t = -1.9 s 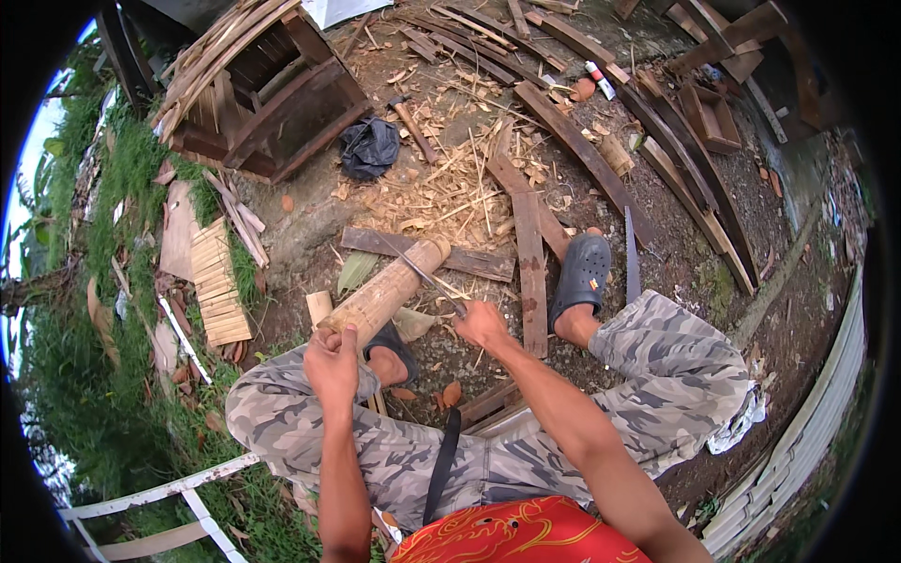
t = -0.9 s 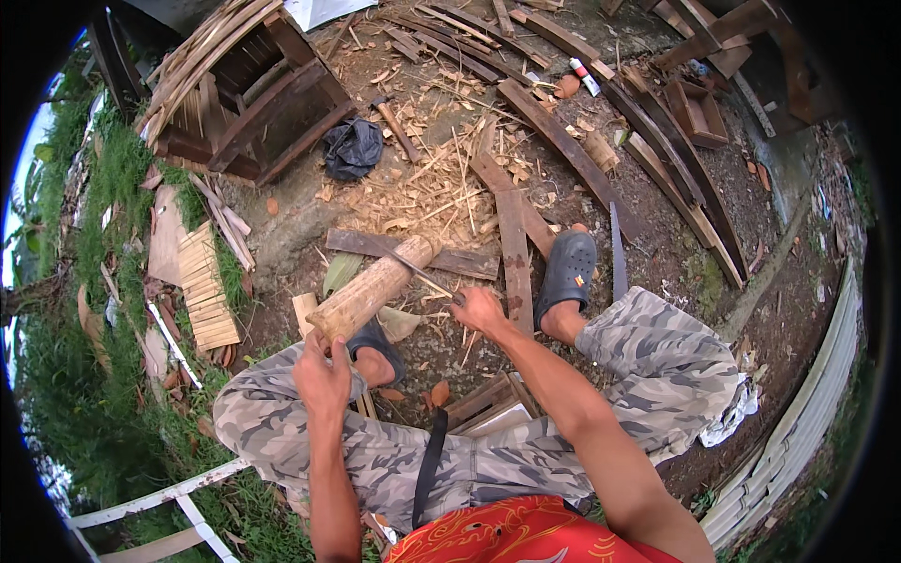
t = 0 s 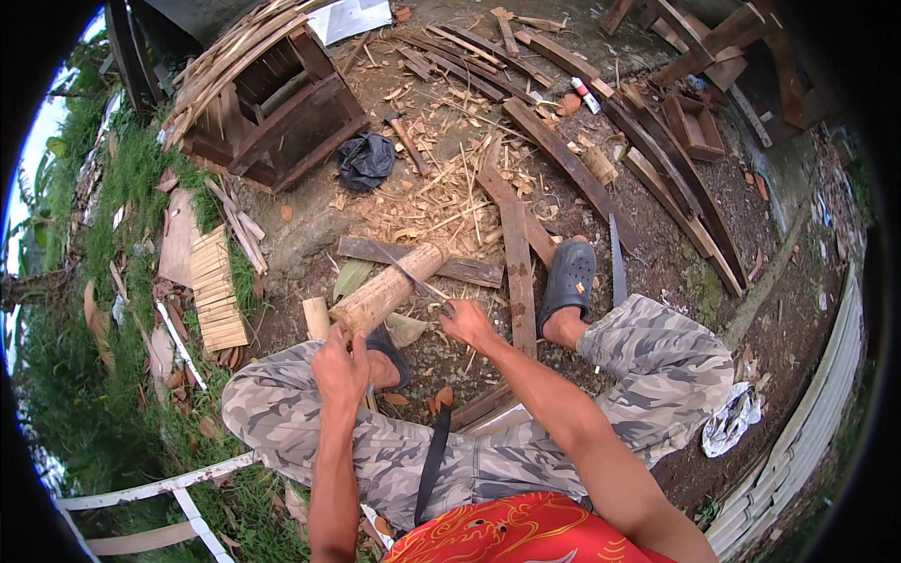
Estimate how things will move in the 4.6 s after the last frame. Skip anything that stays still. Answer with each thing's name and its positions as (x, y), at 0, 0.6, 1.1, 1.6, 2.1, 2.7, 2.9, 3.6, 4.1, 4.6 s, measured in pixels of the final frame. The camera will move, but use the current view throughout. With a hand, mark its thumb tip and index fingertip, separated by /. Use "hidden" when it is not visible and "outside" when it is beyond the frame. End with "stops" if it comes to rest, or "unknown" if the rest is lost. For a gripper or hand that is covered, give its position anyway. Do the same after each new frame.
bamboo tube section: (386, 290) (395, 290) (406, 290) (411, 293) (409, 288) (395, 284) (390, 285) (375, 285) (379, 284) (397, 289)
machete with wooden handle: (418, 283) (438, 285) (431, 282) (453, 272) (450, 276) (469, 279) (425, 276) (431, 273) (465, 273) (462, 279)
left hand: (361, 334)/(347, 328) (372, 340)/(359, 328) (372, 342)/(360, 329) (376, 344)/(367, 332) (368, 337)/(359, 323) (348, 334)/(336, 324) (345, 334)/(332, 324) (328, 316)/(315, 319) (341, 317)/(326, 314) (376, 333)/(365, 326)
right hand: (438, 322)/(444, 317) (457, 310)/(463, 307) (460, 310)/(467, 305) (461, 307)/(469, 307) (456, 309)/(460, 309) (475, 321)/(482, 321) (458, 314)/(466, 310) (451, 306)/(457, 303) (479, 308)/(487, 306) (465, 312)/(477, 314)

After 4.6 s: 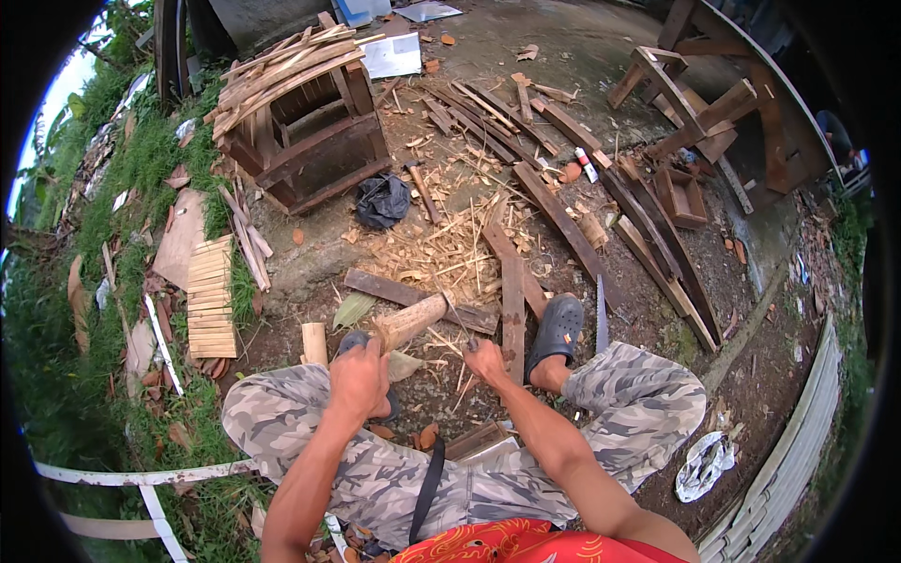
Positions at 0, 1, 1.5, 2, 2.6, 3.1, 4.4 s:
bamboo tube section: (411, 320) (424, 315) (408, 312) (399, 277) (458, 236) (501, 248) (452, 275)
machete with wooden handle: (460, 322) (476, 326) (475, 322) (553, 192) (647, 138) (678, 149) (446, 286)
left hand: (386, 358)/(376, 350) (398, 353)/(389, 345) (379, 334)/(367, 329) (316, 321)/(318, 311) (330, 325)/(323, 308) (477, 316)/(440, 263) (477, 355)/(430, 323)
right hand: (461, 353)/(470, 356) (477, 363)/(483, 362) (478, 359)/(488, 363) (550, 239)/(555, 244) (605, 177)/(604, 178) (636, 183)/(625, 179) (522, 286)/(530, 274)

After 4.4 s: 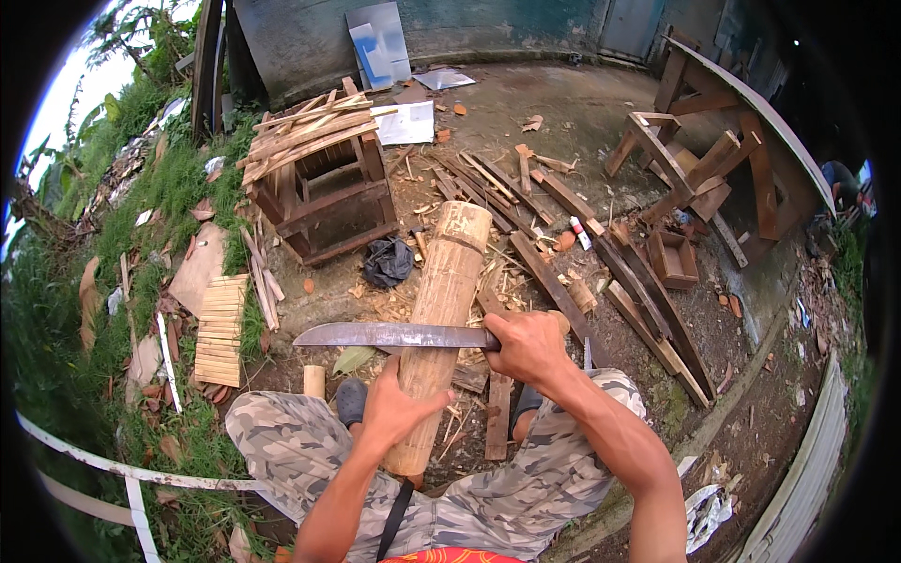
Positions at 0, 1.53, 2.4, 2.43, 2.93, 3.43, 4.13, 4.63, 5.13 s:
bamboo tube section: (435, 327) (414, 340) (447, 348) (445, 349) (438, 351) (433, 343) (434, 349) (413, 364) (408, 349)
machete with wooden handle: (429, 336) (500, 204) (457, 274) (450, 278) (428, 274) (418, 260) (406, 259) (453, 331) (431, 364)
left hand: (451, 396)/(415, 368) (433, 387)/(404, 368) (427, 319)/(448, 322) (425, 324)/(444, 326) (410, 344)/(409, 354) (426, 354)/(410, 332) (431, 361)/(430, 348) (423, 374)/(419, 363) (421, 364)/(400, 336)
right hand: (497, 340)/(503, 329) (520, 254)/(530, 256) (467, 325)/(481, 319) (462, 335)/(472, 326) (454, 333)/(462, 327) (448, 319)/(454, 312) (446, 316)/(451, 307) (463, 393)/(475, 389) (452, 420)/(461, 409)

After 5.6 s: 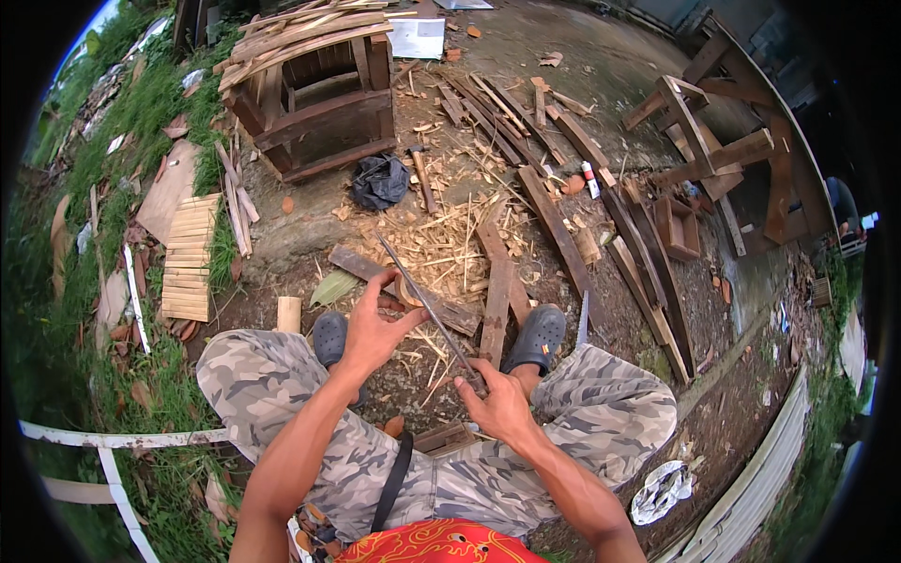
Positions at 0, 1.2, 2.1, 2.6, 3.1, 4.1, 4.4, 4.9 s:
bamboo tube section: (407, 290) (415, 297) hidden hidden (443, 281) (394, 279) (394, 289) (389, 290)
machete with wooden handle: (435, 318) (429, 315) (449, 323) (458, 317) (482, 289) (424, 279) (421, 287) (420, 287)
left hand: (426, 316)/(396, 275) (425, 315)/(394, 277) (525, 282)/(549, 214) (533, 261)/(555, 196) (410, 225)/(393, 175) (400, 256)/(387, 277) (392, 257)/(381, 278) (390, 253)/(380, 271)
right hand: (459, 382)/(469, 363) (454, 378)/(460, 369) (457, 368)/(464, 368) (461, 362)/(468, 360) (472, 342)/(484, 350) (421, 340)/(435, 355) (418, 347)/(432, 360) (422, 334)/(431, 343)

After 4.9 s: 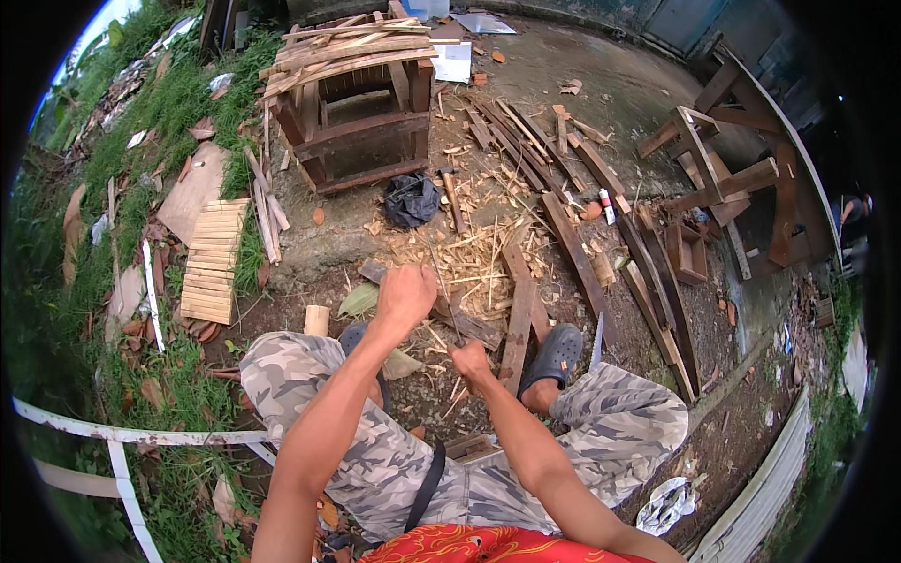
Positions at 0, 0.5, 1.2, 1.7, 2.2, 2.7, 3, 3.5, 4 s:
bamboo tube section: (429, 303) (422, 295) (418, 295) (407, 286) (432, 300) (424, 305) (425, 308) (421, 315) hidden
machete with wooden handle: (449, 303) (459, 313) (456, 360) (481, 290) (466, 313) (448, 323) (444, 322) (441, 321) (475, 359)
left hand: (433, 268)/(421, 285) (406, 263)/(397, 278) (391, 266)/(379, 279) (413, 280)/(410, 280) (440, 305)/(429, 299) (438, 316)/(424, 309) (437, 319)/(422, 310) (425, 303)/(408, 289) (541, 317)/(564, 255)
right hand: (449, 347)/(456, 356) (458, 360)/(466, 372) (468, 394)/(471, 406) (474, 340)/(482, 353) (471, 377)/(483, 384) (466, 382)/(480, 389) (465, 383)/(476, 385) (466, 382)/(473, 385) (471, 378)/(480, 385)

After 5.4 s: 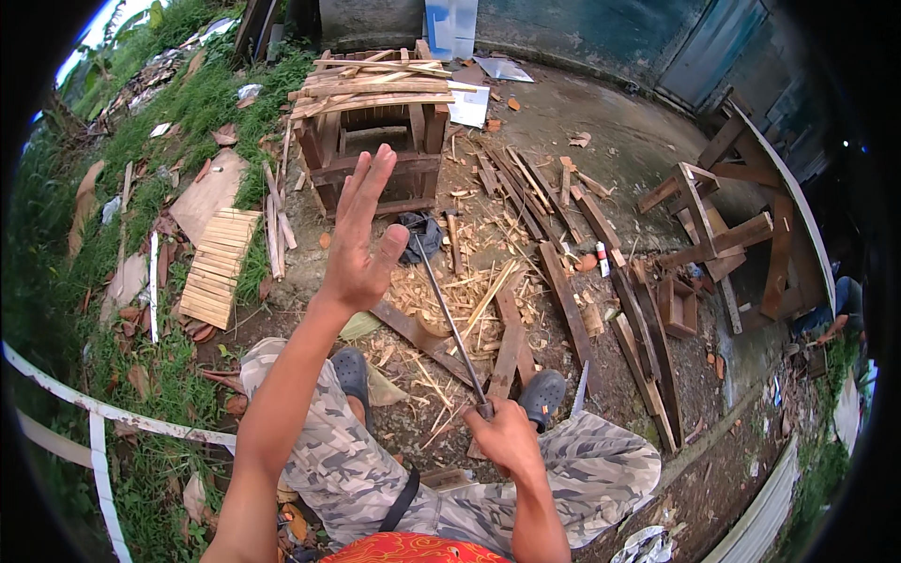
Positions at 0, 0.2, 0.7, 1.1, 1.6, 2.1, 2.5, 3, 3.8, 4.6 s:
bamboo tube section: (427, 331) (421, 333) (408, 326) (417, 324) (403, 315) (393, 306) (414, 329) (430, 346) (427, 352) (436, 346)
machete with wooden handle: (455, 334) (430, 329) (428, 334) (440, 329) (440, 359) (448, 364) (468, 349) (453, 371) stops
left hand: (409, 234)/(393, 165) (390, 230)/(373, 204) (411, 310)/(397, 321) (421, 312)/(404, 323) (399, 299)/(386, 309) (402, 300)/(395, 300) (426, 334)/(419, 326) (438, 357)/(427, 344) stops
right hand: (468, 412)/(477, 414) (442, 386)/(450, 391) (420, 388)/(426, 405) (435, 383)/(444, 393) (422, 379)/(429, 389) (440, 393)/(445, 404) (464, 397)/(474, 405) (451, 422)/(464, 429) (455, 422)/(464, 426) (461, 425)/(468, 427)

